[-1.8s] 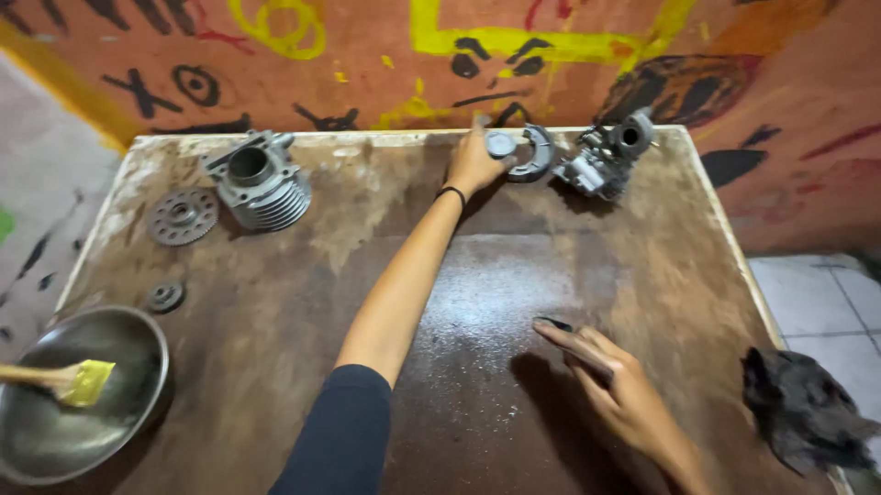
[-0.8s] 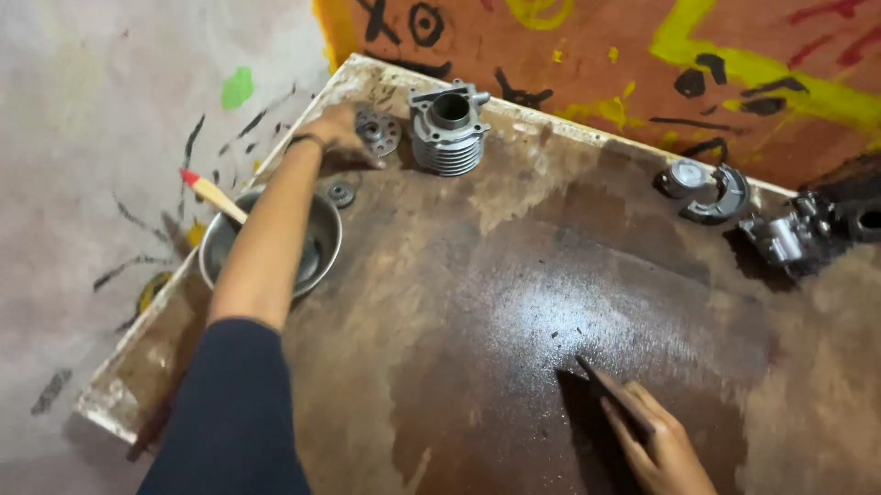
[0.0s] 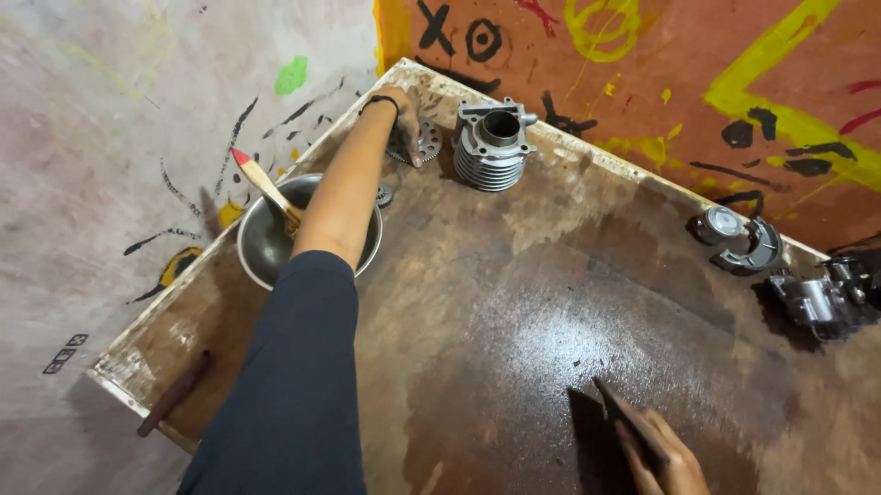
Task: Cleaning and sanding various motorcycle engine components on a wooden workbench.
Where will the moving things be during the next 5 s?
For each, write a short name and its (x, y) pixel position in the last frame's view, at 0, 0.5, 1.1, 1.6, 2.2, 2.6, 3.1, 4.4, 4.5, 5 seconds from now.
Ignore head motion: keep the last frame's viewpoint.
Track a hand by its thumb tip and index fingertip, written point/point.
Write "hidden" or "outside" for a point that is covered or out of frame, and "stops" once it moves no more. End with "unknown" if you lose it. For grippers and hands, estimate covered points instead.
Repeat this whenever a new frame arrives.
large perforated metal gear: (417, 140) (416, 133) (421, 124) (428, 127) (507, 218) (500, 407) (509, 415) (639, 443) stops
dark folded sandpaper: (630, 421) (487, 219) (476, 232) (476, 232) (476, 232) (476, 232) (525, 231) (603, 428) (592, 442) (639, 466)
left hand: (405, 167)/(400, 112) (403, 158)/(410, 105) (401, 141)/(404, 97) (405, 151)/(406, 111) (488, 200)/(485, 169) (474, 385)/(476, 366) (492, 383)/(483, 376) (637, 410)/(671, 393) (633, 405)/(667, 387) (635, 445)/(659, 402)
right hand: (619, 429)/(616, 397) (474, 212)/(470, 183) (420, 150)/(431, 118) (425, 126)/(439, 88) (536, 216)/(523, 200) (540, 291)/(523, 289) (507, 253)/(527, 239) (608, 470)/(651, 424) (589, 494)/(638, 438) (645, 491)/(680, 452)

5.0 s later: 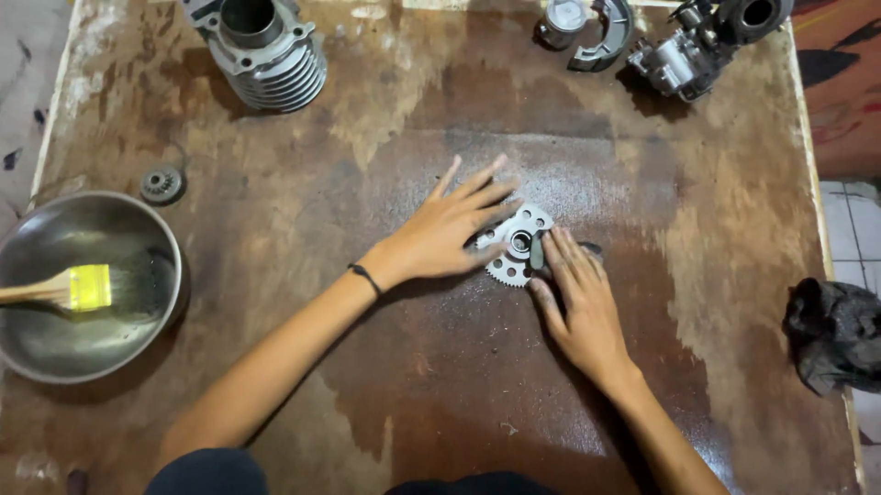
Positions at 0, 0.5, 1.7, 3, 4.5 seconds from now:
dark folded sandpaper: (548, 253) (535, 253) (540, 223) (550, 248) (554, 247)
left hand: (512, 251)/(521, 199) (515, 289)/(530, 192) (511, 286)/(510, 198) (502, 283)/(510, 195) (503, 280)/(511, 194)
right hand: (534, 282)/(549, 233) (520, 281)/(513, 234) (542, 259)/(511, 223) (532, 282)/(506, 226) (530, 277)/(511, 219)

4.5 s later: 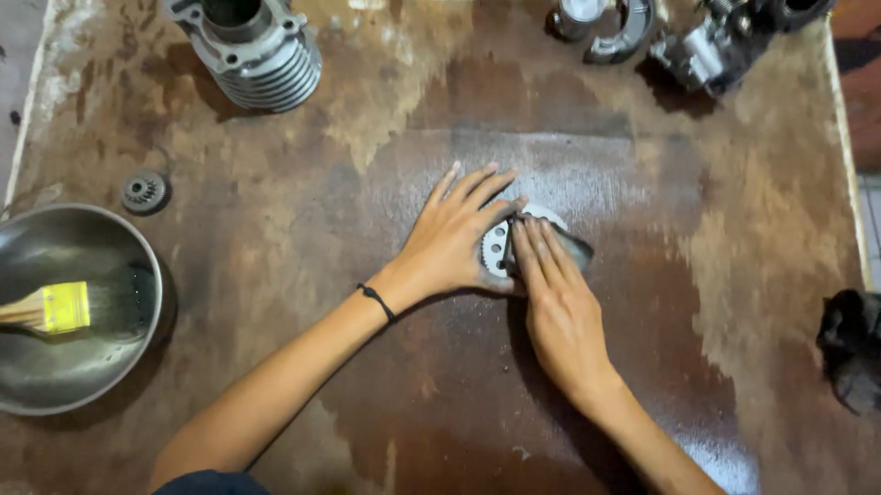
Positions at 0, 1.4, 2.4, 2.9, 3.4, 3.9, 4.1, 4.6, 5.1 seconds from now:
dark folded sandpaper: (564, 246) (519, 256) (508, 267) (504, 261) (506, 241) (541, 229) (557, 224) (541, 251) (543, 251)
right hand: (542, 286)/(523, 224) (513, 278)/(516, 236) (507, 288)/(508, 244) (504, 274)/(512, 231) (510, 254)/(515, 214) (518, 277)/(524, 234) (552, 256)/(554, 215) (550, 282)/(547, 236) (553, 282)/(553, 234)

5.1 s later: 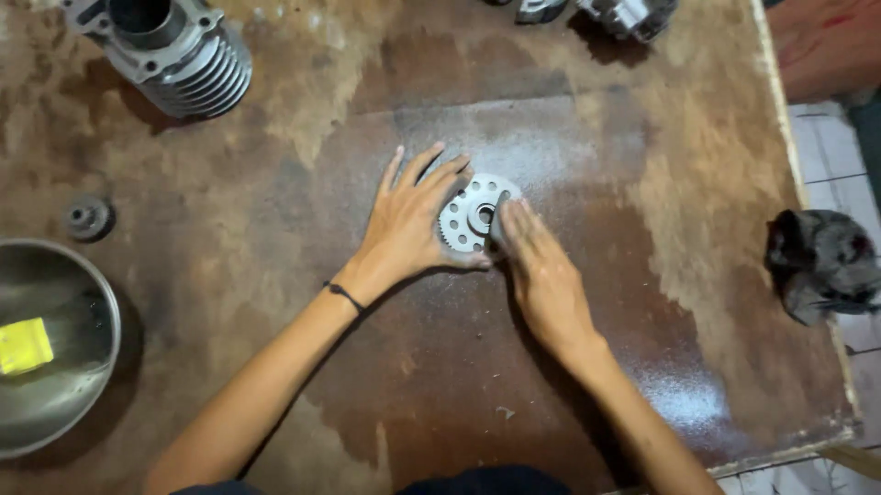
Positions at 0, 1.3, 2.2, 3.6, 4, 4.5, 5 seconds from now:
dark folded sandpaper: (500, 226) (492, 224) (476, 256) (464, 223) (470, 215) (458, 202) (465, 217)
left hand: (487, 269)/(465, 174) (485, 263)/(460, 167) (469, 266)/(456, 169) (481, 270)/(453, 172) (480, 268)/(451, 159) (479, 264)/(451, 168) (475, 259)/(449, 165)
right hand: (514, 254)/(506, 207) (504, 250)/(497, 204) (498, 275)/(468, 233) (493, 238)/(467, 197) (487, 243)/(477, 200) (467, 238)/(458, 184) (477, 250)/(472, 200)

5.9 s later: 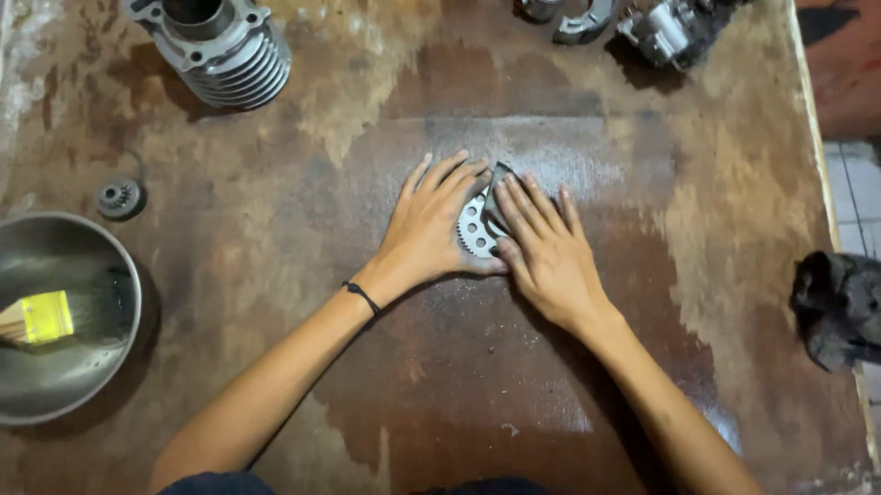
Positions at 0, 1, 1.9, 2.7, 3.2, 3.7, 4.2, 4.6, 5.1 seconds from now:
dark folded sandpaper: (500, 195) (499, 216) (512, 206) (511, 217) (524, 183) (525, 231) (531, 210) (524, 186) (526, 213)
right hand: (499, 241)/(502, 184) (489, 266)/(489, 211) (495, 259)/(503, 204) (490, 260)/(520, 198) (515, 234)/(529, 181) (496, 291)/(529, 221) (499, 271)/(537, 199) (501, 249)/(531, 179) (486, 278)/(532, 208)

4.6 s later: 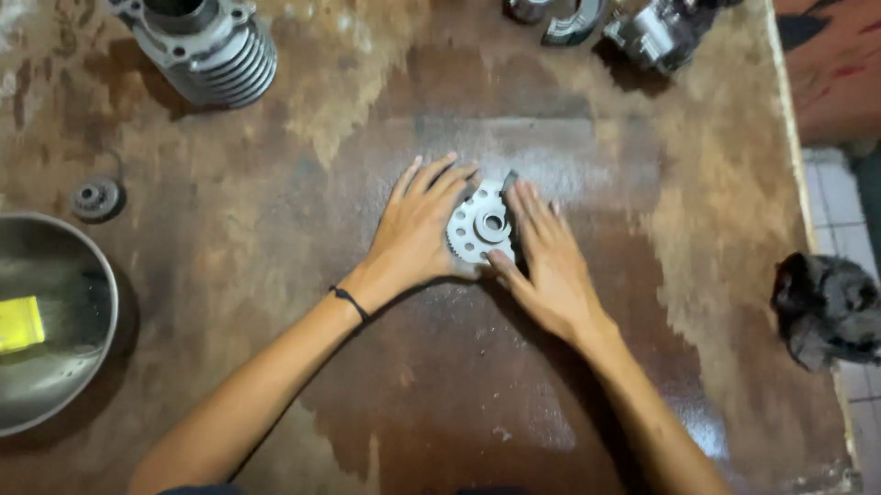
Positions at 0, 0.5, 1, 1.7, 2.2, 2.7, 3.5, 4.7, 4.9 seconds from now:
dark folded sandpaper: (509, 193) (512, 219) (511, 190) (503, 208) (498, 191) (504, 214) (504, 229) (511, 225) (499, 209)
right hand: (488, 255)/(516, 186) (474, 284)/(517, 215) (480, 251)/(518, 187) (480, 264)/(507, 203) (473, 246)/(507, 183) (478, 271)/(508, 205) (475, 298)/(511, 224) (477, 296)/(513, 224) (467, 267)/(505, 194)

